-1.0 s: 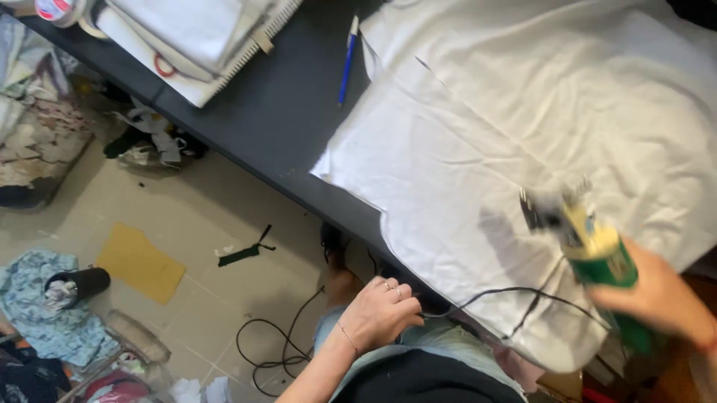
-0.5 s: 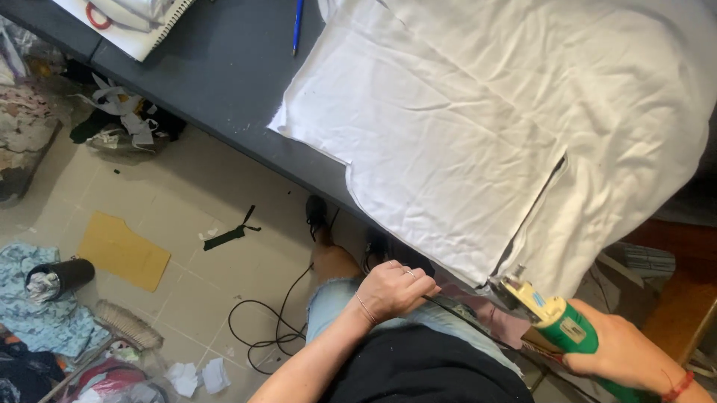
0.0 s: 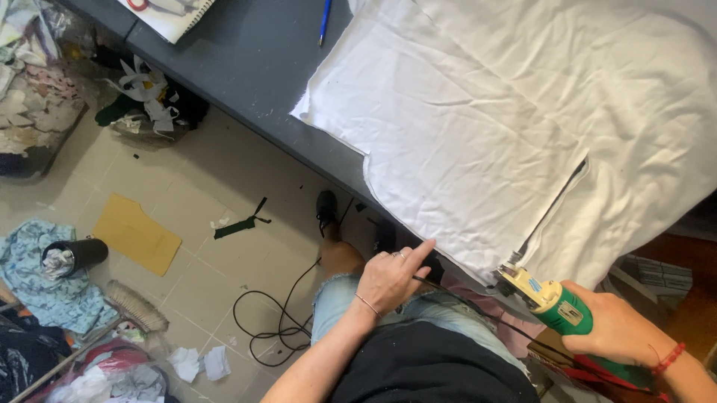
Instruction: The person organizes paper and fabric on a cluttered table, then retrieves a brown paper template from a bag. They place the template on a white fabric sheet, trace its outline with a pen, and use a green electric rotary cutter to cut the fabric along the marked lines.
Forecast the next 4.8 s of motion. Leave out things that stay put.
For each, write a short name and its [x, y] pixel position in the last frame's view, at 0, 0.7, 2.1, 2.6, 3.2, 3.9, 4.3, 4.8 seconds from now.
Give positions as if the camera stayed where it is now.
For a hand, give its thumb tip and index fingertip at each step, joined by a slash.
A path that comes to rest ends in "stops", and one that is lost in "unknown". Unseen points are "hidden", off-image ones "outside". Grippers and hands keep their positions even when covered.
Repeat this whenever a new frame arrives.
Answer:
green electric rotary cutter: [562, 311] [522, 279] [457, 285] [472, 245] [448, 182] [390, 124] [366, 100] [326, 152]
narrow white fabric offcut: hidden hidden hidden [385, 188] [384, 180] [385, 176] [369, 154] [343, 126]
left hand: [427, 266]/[431, 240] [400, 250]/[418, 234] [387, 202]/[398, 207] [387, 208]/[399, 213] [376, 231]/[405, 219] [385, 210]/[400, 212] [307, 103]/[290, 94] [295, 82]/[281, 70]
right hand: [570, 342]/[553, 305] [528, 309]/[511, 271] [436, 298]/[454, 276] [452, 263]/[466, 230] [439, 208]/[442, 174] [384, 150]/[391, 134] [343, 132]/[370, 107] [296, 158]/[331, 149]

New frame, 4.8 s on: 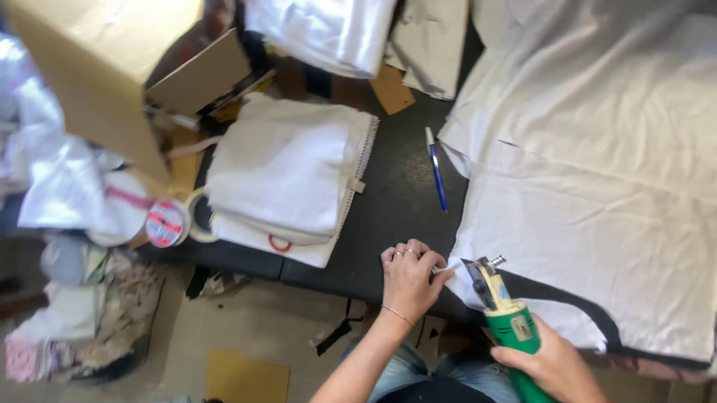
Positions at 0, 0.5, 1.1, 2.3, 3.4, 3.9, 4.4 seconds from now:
green electric rotary cutter: [512, 328] [474, 309] [485, 247] [540, 210] hidden [670, 311] outside
narrow white fabric offcut: [538, 313] [527, 308] [537, 309] [504, 309] [221, 310] hidden hidden
white fabric garment panel: [594, 246] [594, 246] [594, 246] [594, 246] [594, 246] [594, 246] [569, 262]
left hand: [451, 271]/[438, 268] [443, 266]/[435, 265] [436, 272]/[431, 267] [436, 272]/[452, 262] [193, 310]/[193, 304] [473, 292]/[464, 262] [453, 259]/[448, 258]
right hand: [495, 350]/[504, 315] [454, 304]/[467, 305] [459, 232]/[482, 244] [530, 233]/[527, 213] unknown

